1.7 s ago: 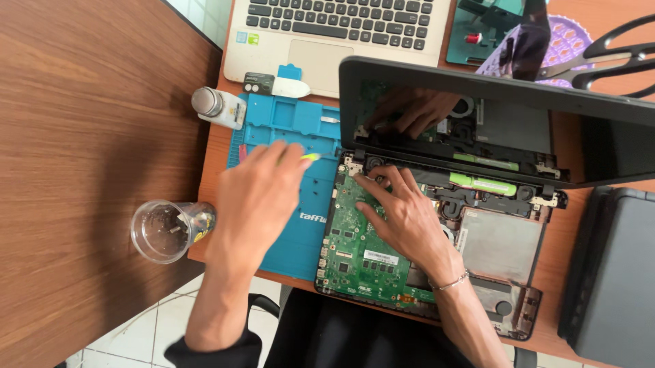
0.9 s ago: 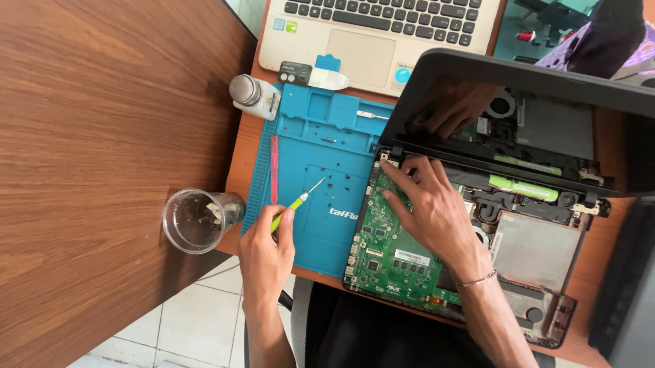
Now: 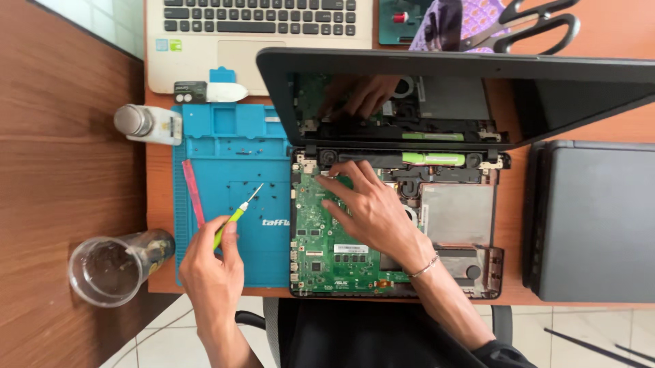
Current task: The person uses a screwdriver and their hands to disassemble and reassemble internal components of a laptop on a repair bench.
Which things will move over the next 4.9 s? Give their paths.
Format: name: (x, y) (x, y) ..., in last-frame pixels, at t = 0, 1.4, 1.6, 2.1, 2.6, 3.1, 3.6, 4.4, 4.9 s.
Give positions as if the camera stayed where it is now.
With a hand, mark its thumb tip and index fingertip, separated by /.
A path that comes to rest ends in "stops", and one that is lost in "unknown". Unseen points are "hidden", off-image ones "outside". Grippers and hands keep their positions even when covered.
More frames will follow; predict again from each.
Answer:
green precision screwdriver: (236, 215) (297, 226) (334, 225) (412, 230) (424, 234) (430, 229) (430, 197) (501, 177) hidden
left hand: (230, 224)/(225, 220) (283, 229)/(282, 226) (323, 227)/(320, 224) (404, 228)/(398, 227) (416, 235)/(412, 230) (425, 231)/(423, 223) (423, 201)/(417, 196) (485, 184)/(487, 179) (496, 181)/(499, 172)
right hand: (325, 204)/(321, 178) (336, 218)/(332, 194) (371, 219)/(372, 208) (446, 232)/(455, 223) (451, 236)/(463, 230) (448, 230)/(462, 228) (484, 204)/(540, 166) (483, 201)/(523, 163) (485, 202)/(526, 161)

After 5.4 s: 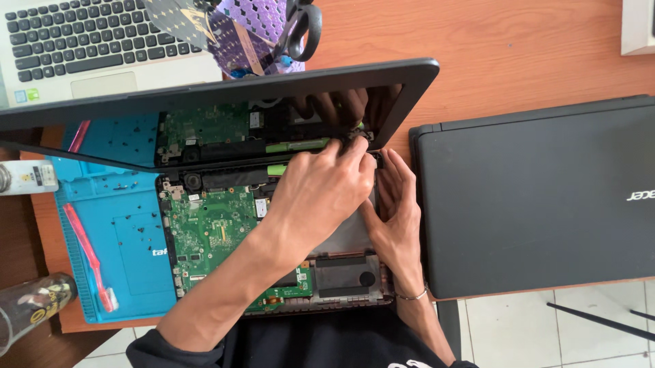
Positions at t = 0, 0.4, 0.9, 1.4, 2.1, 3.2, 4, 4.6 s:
green precision screwdriver: hidden hidden (333, 183) (329, 185) (330, 185) hidden (310, 185) (125, 279)
left hand: (348, 174)/(349, 164) (345, 174)/(349, 160) (325, 198)/(328, 185) (323, 199)/(328, 186) (317, 206)/(327, 189) (358, 170)/(363, 153) (302, 193)/(296, 186) (121, 284)/(117, 275)
right hand: (358, 199)/(388, 150) (356, 200)/(386, 151) (366, 190)/(368, 180) (364, 192)/(368, 184) (358, 196)/(363, 186) (361, 198)/(390, 156) (358, 202)/(372, 164) (183, 269)/(180, 238)

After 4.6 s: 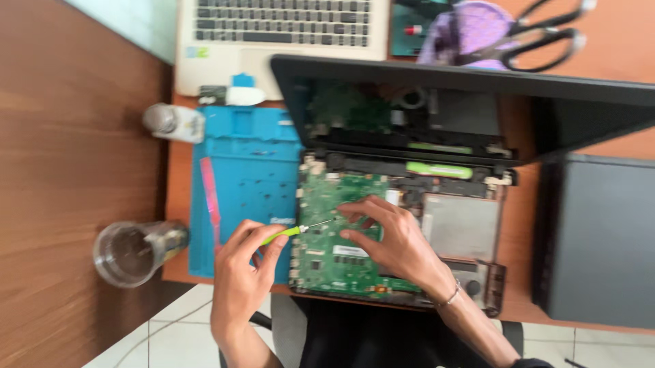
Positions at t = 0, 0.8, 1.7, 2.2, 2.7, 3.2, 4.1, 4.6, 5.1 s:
green precision screwdriver: (290, 232) (242, 228) (220, 215) (234, 218) (318, 224) (361, 225) (420, 228) (490, 190) (524, 177)
left hand: (286, 236)/(283, 227) (238, 233)/(237, 226) (217, 223)/(216, 219) (228, 224)/(226, 220) (308, 225)/(309, 228) (353, 226)/(349, 226) (416, 232)/(410, 224) (487, 196)/(486, 188) (522, 188)/(526, 182)
right hand: (342, 237)/(341, 208) (282, 210)/(279, 203) (278, 201)/(273, 189) (292, 207)/(286, 185) (360, 218)/(361, 202) (400, 221)/(402, 211) (453, 229)/(459, 218) (495, 217)/(541, 183) (496, 220)/(548, 180)

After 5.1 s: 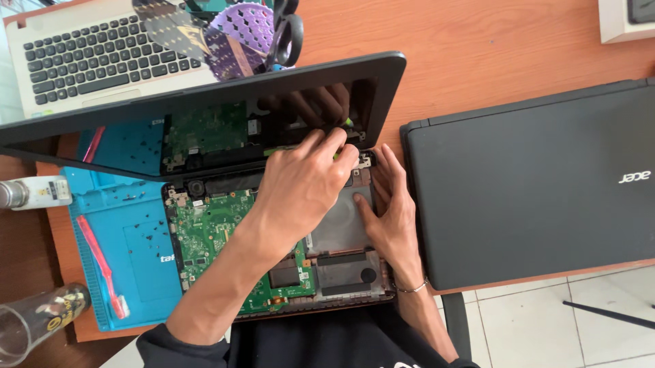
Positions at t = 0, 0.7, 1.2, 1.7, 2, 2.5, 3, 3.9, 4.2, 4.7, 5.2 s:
green precision screwdriver: (338, 154) hidden hidden hidden (322, 176) (193, 239) (124, 280) (104, 277) (106, 272) (115, 266) (123, 260)
left hand: (340, 166)/(341, 159) (345, 163)/(348, 153) (350, 164)/(350, 157) (344, 168)/(347, 153) (308, 186)/(308, 175) (187, 247)/(182, 240) (118, 286)/(116, 281) (98, 286)/(101, 284) (101, 282)/(103, 279) (109, 275)/(108, 272) (118, 268)/(118, 265)
right hand: (355, 197)/(385, 145) (359, 199)/(384, 144) (358, 198)/(384, 145) (359, 199)/(386, 146) (352, 201)/(375, 153) (260, 231)/(258, 199) (172, 257)/(170, 246) (148, 227)/(127, 215) (146, 220)/(117, 209) (151, 234)/(127, 212) (155, 235)/(132, 219)

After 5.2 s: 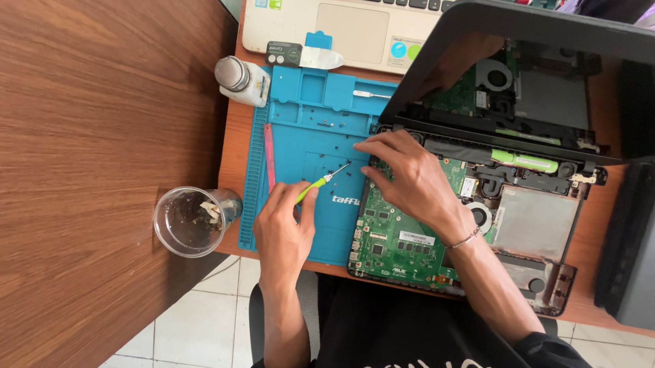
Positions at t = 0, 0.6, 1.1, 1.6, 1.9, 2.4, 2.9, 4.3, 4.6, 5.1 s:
green precision screwdriver: (318, 183) (317, 187) (314, 190) (319, 193) (329, 194) (435, 196) (608, 198) hidden hidden hidden
left hand: (314, 190)/(308, 186) (308, 191)/(307, 192) (306, 193)/(304, 198) (313, 199)/(308, 194) (321, 201)/(318, 194) (428, 199)/(424, 191) (601, 204)/(593, 197) (646, 200)/outside (633, 200)/(653, 186) (632, 198)/(649, 192)
right hand: (366, 172)/(358, 147) (357, 175)/(351, 153) (352, 176)/(353, 166) (357, 181)/(361, 175) (371, 186)/(371, 180) (464, 198)/(476, 192) (595, 216)/(641, 202) (583, 218)/(639, 186) (591, 219)/(629, 188) (577, 223)/(602, 198)

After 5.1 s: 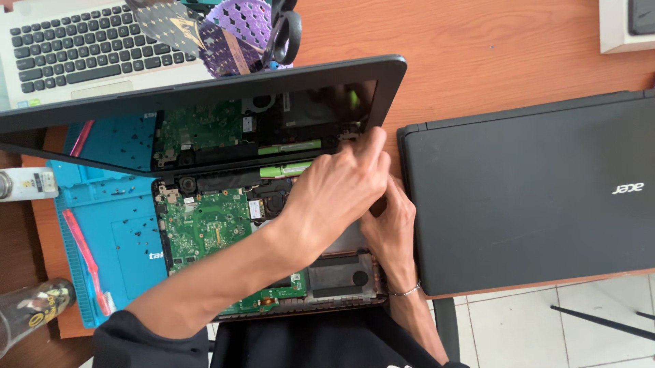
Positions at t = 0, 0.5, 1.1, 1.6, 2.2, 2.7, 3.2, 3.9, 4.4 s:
left hand: (352, 171)/(355, 163) (348, 166)/(352, 153) (360, 168)/(362, 157) (347, 166)/(350, 153) (346, 169)/(348, 158) (342, 175)/(355, 148) (349, 175)/(351, 167) (378, 165)/(370, 162) (369, 170)/(370, 162)
right hand: (360, 198)/(370, 170) (359, 198)/(369, 172) (358, 197)/(369, 180) (358, 197)/(369, 176) (359, 198)/(369, 184) (358, 198)/(369, 182) (360, 197)/(369, 182) (359, 198)/(368, 187) (358, 196)/(367, 188)

